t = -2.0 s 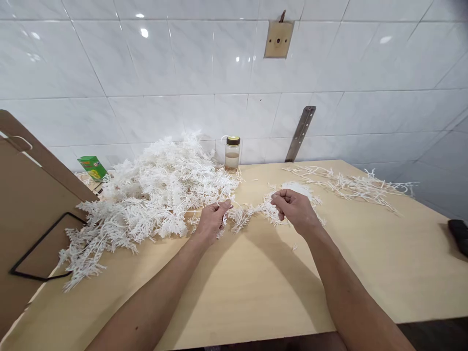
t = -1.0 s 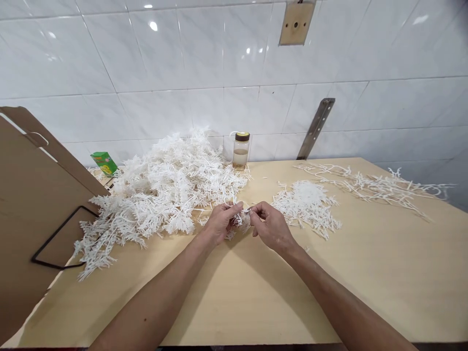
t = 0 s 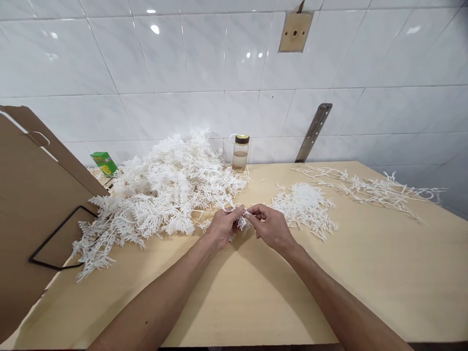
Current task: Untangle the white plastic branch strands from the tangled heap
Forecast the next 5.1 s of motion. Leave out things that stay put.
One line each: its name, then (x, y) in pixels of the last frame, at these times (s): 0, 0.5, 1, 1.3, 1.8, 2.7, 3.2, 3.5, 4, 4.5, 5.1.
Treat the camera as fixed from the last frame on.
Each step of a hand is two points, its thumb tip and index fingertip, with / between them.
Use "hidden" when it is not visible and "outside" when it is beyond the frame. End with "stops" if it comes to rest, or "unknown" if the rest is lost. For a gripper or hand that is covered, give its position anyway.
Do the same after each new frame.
left hand: (246, 206)/(243, 216) (246, 207)/(241, 218) (244, 205)/(243, 215) (243, 204)/(240, 215) (244, 204)/(241, 216) (247, 206)/(243, 216) (251, 210)/(242, 220) (247, 208)/(243, 219) (250, 209)/(242, 219) (251, 216)/(240, 224) (247, 207)/(241, 215)
right hand: (247, 214)/(247, 216) (251, 218)/(250, 222) (281, 199)/(283, 197) (244, 219)/(243, 217) (250, 214)/(250, 218) (251, 211)/(252, 218) (250, 212)/(252, 216) (252, 211)/(250, 214) (254, 212)/(251, 215) (256, 214)/(253, 216) (267, 205)/(265, 203)

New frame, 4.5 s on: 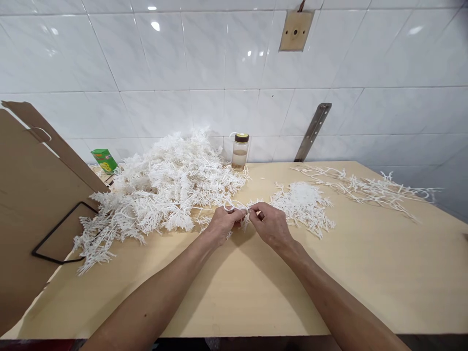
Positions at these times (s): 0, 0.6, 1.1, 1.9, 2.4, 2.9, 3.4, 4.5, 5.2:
left hand: (249, 213)/(239, 221) (245, 204)/(240, 212) (246, 204)/(241, 212) (245, 204)/(239, 214) stops
right hand: (254, 211)/(251, 214) (265, 202)/(264, 201) (248, 208)/(248, 212) (273, 203)/(272, 205) (245, 208)/(247, 213) (245, 208)/(247, 214) (264, 205)/(264, 209) (246, 209)/(249, 216) (243, 211)/(247, 220)

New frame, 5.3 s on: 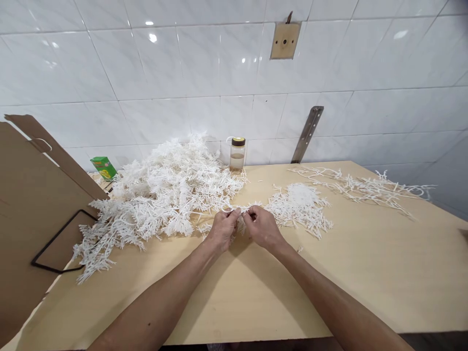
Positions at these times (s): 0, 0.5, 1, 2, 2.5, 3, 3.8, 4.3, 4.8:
right hand: (243, 214)/(247, 221) (247, 210)/(250, 216) (249, 205)/(253, 212) (245, 210)/(247, 217) (246, 211)/(250, 218) (243, 214)/(248, 221) (264, 204)/(264, 202) (245, 212)/(244, 216) (247, 213)/(248, 219)

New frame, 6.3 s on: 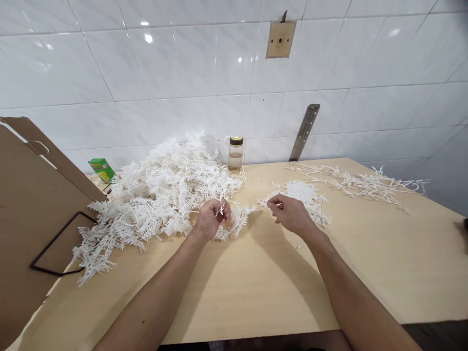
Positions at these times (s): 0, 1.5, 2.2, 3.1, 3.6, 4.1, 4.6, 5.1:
white plastic branch strand: (234, 216) (247, 217) (249, 217) (242, 223) (245, 223) (249, 219) (251, 222) (251, 226)
left hand: (223, 206)/(222, 211) (228, 194)/(245, 204) (251, 222)/(247, 220) (240, 214)/(236, 209) (245, 213)/(239, 220) (248, 219)/(245, 222) (250, 221)/(238, 224) (248, 220)/(242, 221)
right hand: (270, 207)/(268, 208) (255, 210)/(250, 208) (253, 211)/(246, 209) (254, 217)/(246, 217) (256, 215)/(251, 216) (253, 217)/(252, 220) (261, 204)/(257, 207) (249, 223)/(250, 225)

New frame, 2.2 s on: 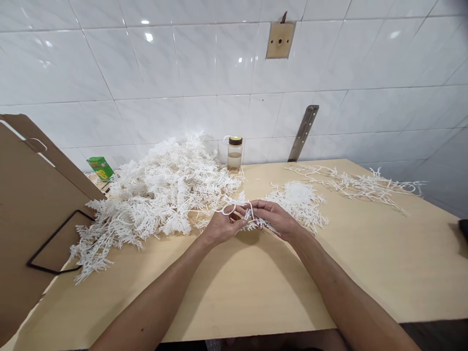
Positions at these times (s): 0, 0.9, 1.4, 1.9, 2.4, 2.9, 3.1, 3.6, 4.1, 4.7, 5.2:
white plastic branch strand: (247, 216) (240, 222) (243, 223) (247, 219) (249, 222) (249, 225) (244, 226) (239, 227) (241, 218) (241, 209) (243, 207)
left hand: (249, 221)/(245, 220) (238, 214)/(234, 209) (243, 212)/(237, 220) (246, 218)/(243, 221) (248, 220)/(236, 223) (246, 220)/(240, 220) (242, 224)/(240, 223) (243, 221)/(235, 221) (242, 209)/(236, 207) (234, 203)/(227, 197) (235, 199)/(236, 207)
right hand: (251, 211)/(244, 209) (252, 217)/(244, 216) (254, 215)/(249, 215) (251, 217)/(251, 219) (259, 204)/(256, 207) (247, 222)/(248, 225) (256, 222)/(248, 220) (242, 223)/(243, 225) (247, 217)/(249, 219) (251, 210)/(251, 212) (251, 206)/(250, 208)

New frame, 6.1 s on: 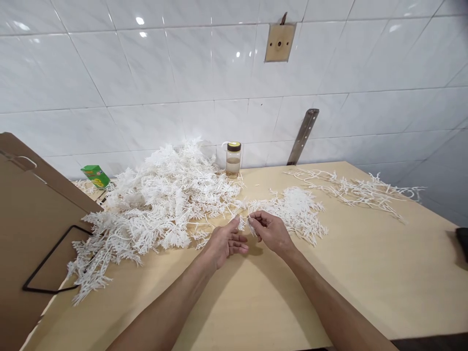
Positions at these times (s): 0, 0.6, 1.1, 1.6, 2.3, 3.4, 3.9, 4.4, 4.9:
left hand: (238, 216)/(241, 231) (245, 226)/(240, 235) (245, 227)/(239, 236) (243, 230)/(236, 238) (241, 233)/(237, 239) (243, 229)/(237, 238) (242, 227)/(235, 236) (241, 229)/(237, 236) (239, 231)/(234, 237)
right hand: (249, 219)/(249, 222) (245, 225)/(244, 227) (246, 224)/(245, 227) (246, 228)/(246, 233) (256, 223)/(256, 229) (247, 229)/(245, 233) (275, 211)/(276, 211) (246, 229)/(243, 231) (248, 231)/(246, 235)

